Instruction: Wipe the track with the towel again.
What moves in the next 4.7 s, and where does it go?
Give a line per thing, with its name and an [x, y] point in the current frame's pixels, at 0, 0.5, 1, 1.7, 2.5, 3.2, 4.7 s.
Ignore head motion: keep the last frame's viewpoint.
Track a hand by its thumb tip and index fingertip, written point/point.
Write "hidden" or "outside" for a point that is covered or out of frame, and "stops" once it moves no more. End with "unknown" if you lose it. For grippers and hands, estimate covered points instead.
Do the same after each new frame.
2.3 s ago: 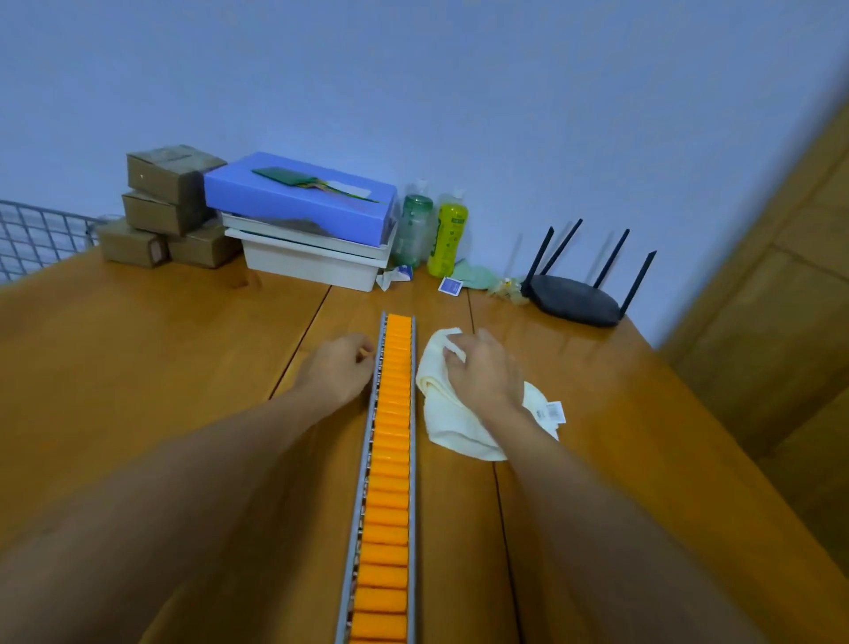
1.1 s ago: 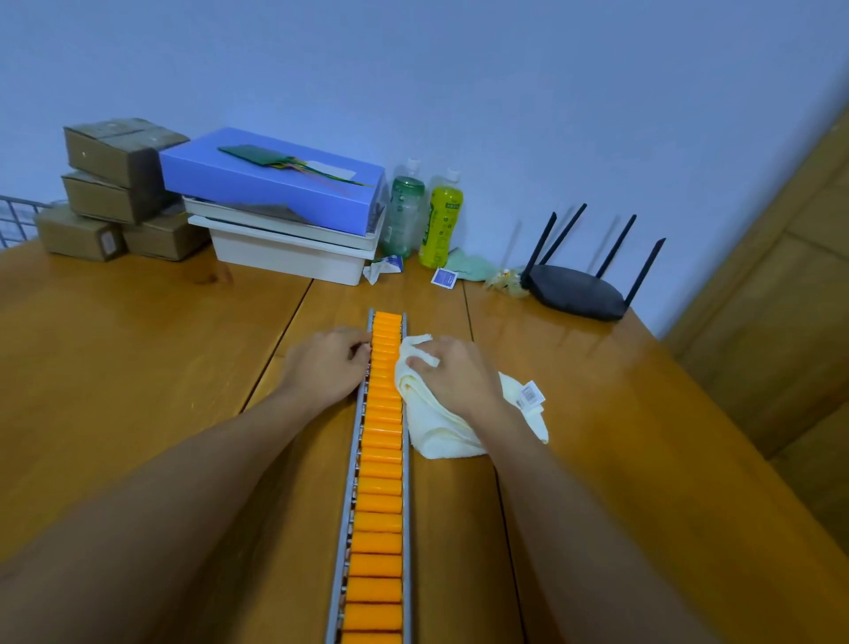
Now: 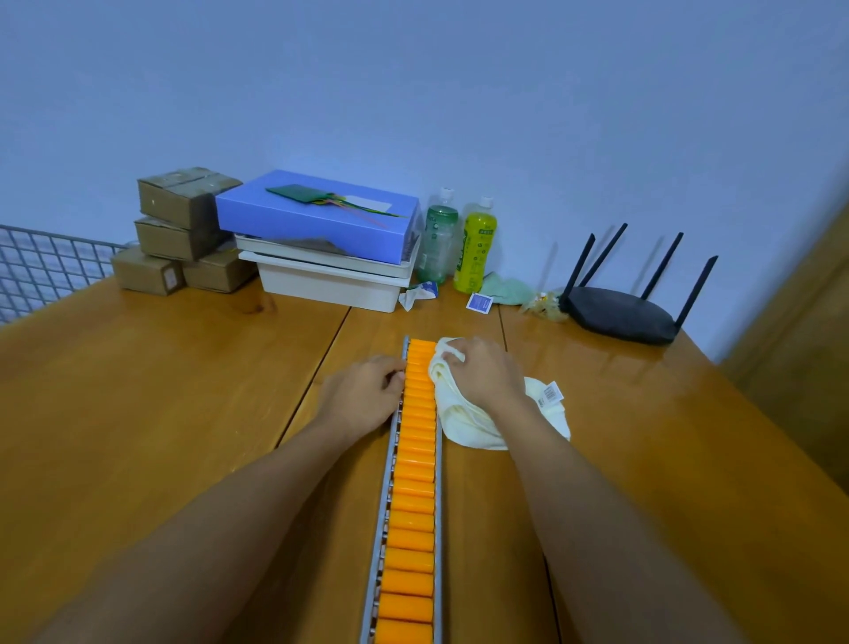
white towel: [480, 410] [495, 473] [515, 559] [516, 627] [499, 525] outside outside
left hand: [402, 367]/[409, 357] [402, 372]/[401, 378] [397, 434]/[398, 436] [382, 484]/[386, 507] [386, 486]/[385, 512] [367, 534]/[371, 558] outside
right hand: [448, 348]/[447, 340] [452, 402]/[452, 389] [453, 468]/[455, 444] [456, 519]/[456, 489] [455, 443]/[453, 425] [458, 604]/[464, 561] outside

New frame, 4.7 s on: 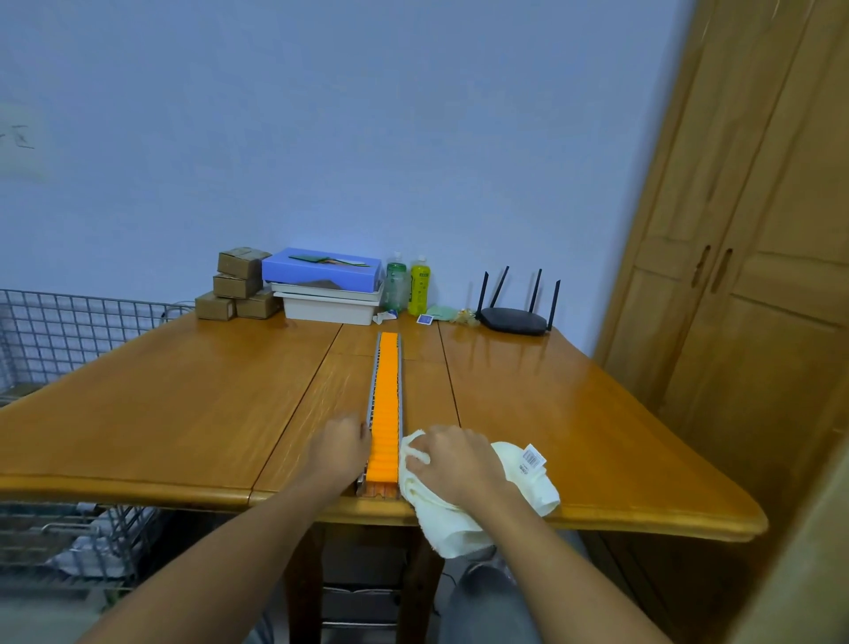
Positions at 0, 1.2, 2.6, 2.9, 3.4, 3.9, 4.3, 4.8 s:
white towel: [462, 506] [432, 402] [372, 327] [350, 339] [341, 349] [340, 351] [336, 353] [328, 368]
left hand: [366, 424]/[366, 435] [382, 353]/[388, 370] [385, 290]/[384, 285] [379, 305]/[372, 296] [376, 328]/[370, 319] [376, 333]/[372, 324] [376, 339]/[374, 330] [372, 353]/[367, 349]
right hand: [408, 448]/[413, 443] [411, 342]/[413, 341] [407, 318]/[401, 320] [409, 343]/[407, 347] [404, 353]/[401, 359] stops

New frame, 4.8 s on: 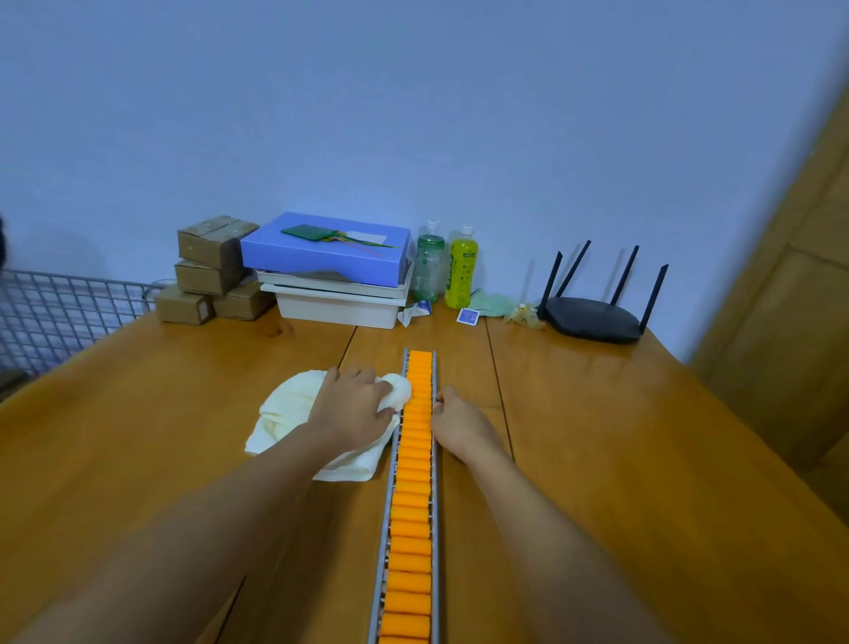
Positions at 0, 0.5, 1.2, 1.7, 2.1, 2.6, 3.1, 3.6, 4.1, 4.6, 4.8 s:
white towel: [325, 425] [319, 446] [347, 381] [340, 401] [315, 461] [286, 538] [288, 536] [317, 466] [320, 457] [297, 528] [281, 568]
left hand: [393, 402]/[386, 389] [390, 418]/[384, 401] [402, 360]/[393, 347] [396, 379]/[393, 362] [387, 435]/[383, 415] [374, 507]/[372, 472] [376, 503]/[374, 468] [389, 435]/[381, 418] [387, 425]/[382, 407] [379, 491]/[372, 459] [372, 527]/[363, 493]
right hand: [434, 401]/[432, 406] [436, 405]/[429, 410] [435, 399]/[433, 408] [434, 398]/[431, 407] [440, 407]/[433, 413] [442, 463]/[430, 439] [437, 482]/[430, 472] [440, 464]/[436, 482] [429, 459]/[428, 469] [440, 501]/[430, 518] [440, 528]/[431, 554]

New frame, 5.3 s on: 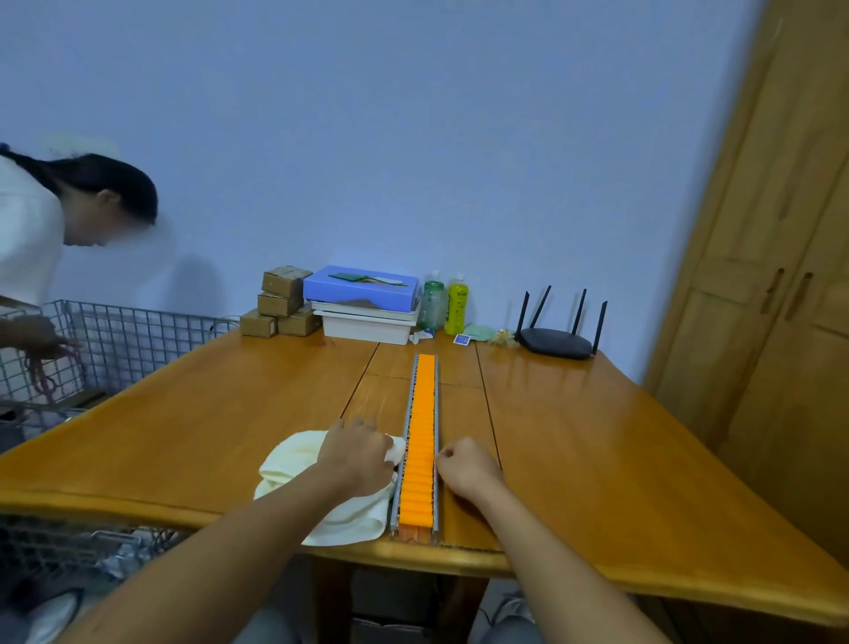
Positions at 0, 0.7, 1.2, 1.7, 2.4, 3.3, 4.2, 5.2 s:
white towel: [329, 486] [330, 482] [342, 451] [343, 451] [314, 520] [310, 525] [337, 466] [346, 439]
left hand: [392, 458]/[385, 443] [393, 458]/[386, 444] [400, 429]/[390, 418] [399, 429]/[390, 416] [386, 493]/[374, 478] [381, 500]/[370, 484] [397, 439]/[389, 427] [381, 397]/[366, 402]
right hand: [439, 455]/[440, 475] [441, 463]/[437, 477] [438, 462]/[438, 471] [439, 462]/[439, 469] [442, 488]/[438, 506] [448, 495]/[446, 509] [459, 450]/[456, 468] [438, 396]/[443, 424]

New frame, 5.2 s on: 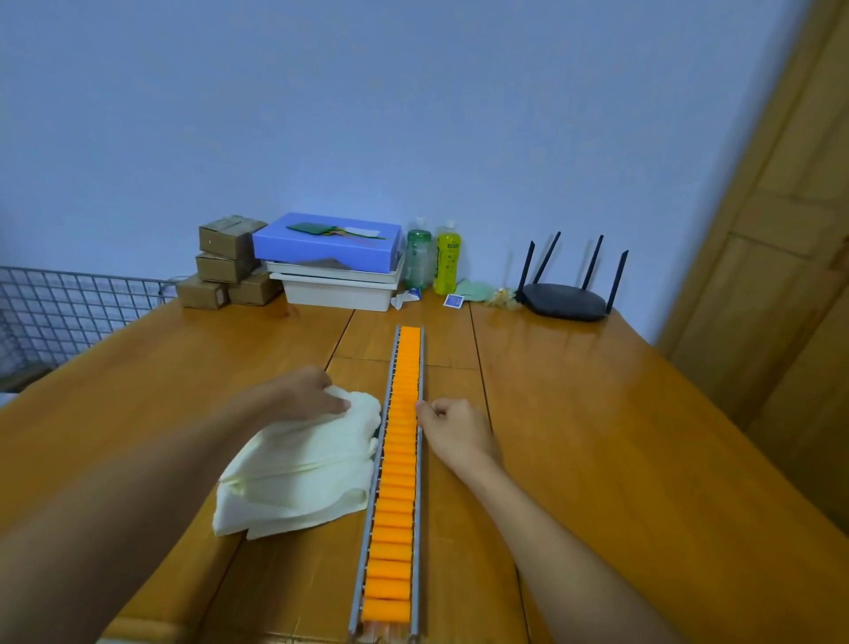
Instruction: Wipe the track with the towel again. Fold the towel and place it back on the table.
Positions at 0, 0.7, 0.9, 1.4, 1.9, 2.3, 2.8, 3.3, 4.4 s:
white towel: [302, 461] [357, 380] [388, 377] [436, 377] [443, 374] [469, 363] [474, 363] [450, 358] [459, 363]
left hand: [348, 400]/[327, 409] [353, 297]/[348, 311] [374, 322]/[363, 312] [411, 323]/[415, 318] [417, 320]/[419, 316] [434, 316]/[422, 302] [501, 288]/[495, 292] [448, 316]/[454, 307] [417, 294]/[436, 310]
right hand: [421, 400]/[429, 436] [380, 389]/[386, 380] [421, 374]/[423, 355] [485, 347]/[486, 330] [500, 344]/[497, 330] [514, 326]/[517, 312] [497, 294]/[486, 310] [490, 322]/[483, 303] [551, 301]/[525, 316]

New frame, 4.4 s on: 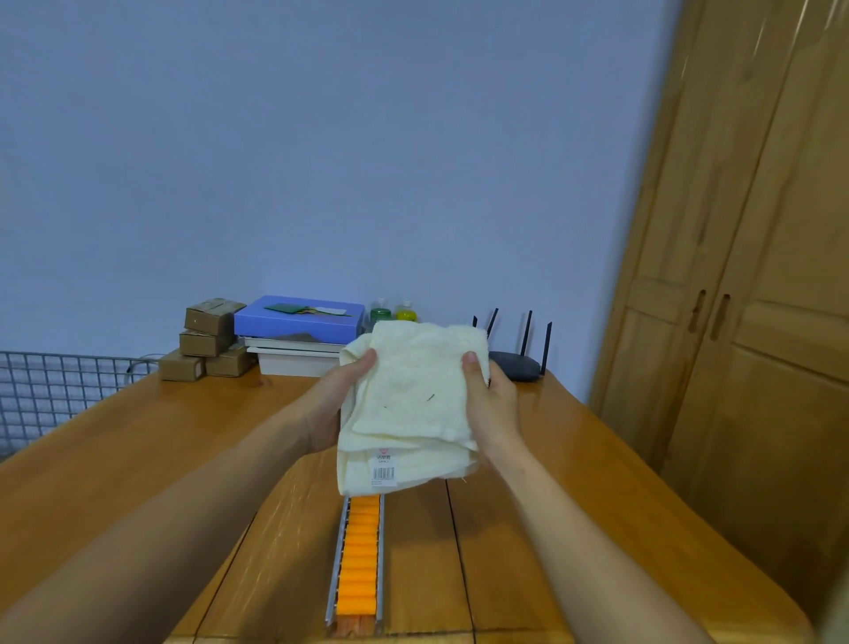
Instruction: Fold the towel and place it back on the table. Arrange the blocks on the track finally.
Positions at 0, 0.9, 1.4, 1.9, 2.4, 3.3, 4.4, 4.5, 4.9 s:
white towel: [411, 405] [459, 488] [464, 509] [449, 526] stops
left hand: [378, 351]/[392, 364] [428, 436]/[418, 425] [430, 462]/[417, 446] [379, 422]/[383, 420] [356, 421]/[358, 414] [356, 418]/[360, 414] [356, 419]/[359, 414] [357, 420]/[359, 415] [359, 432]/[359, 422]
right hand: [470, 353]/[456, 365] [494, 438]/[492, 450] [495, 467]/[501, 488] [468, 422]/[472, 427] [380, 394]/[385, 385] [369, 381]/[376, 405] [372, 403]/[378, 425] [371, 406]/[379, 428] [371, 414]/[382, 439]

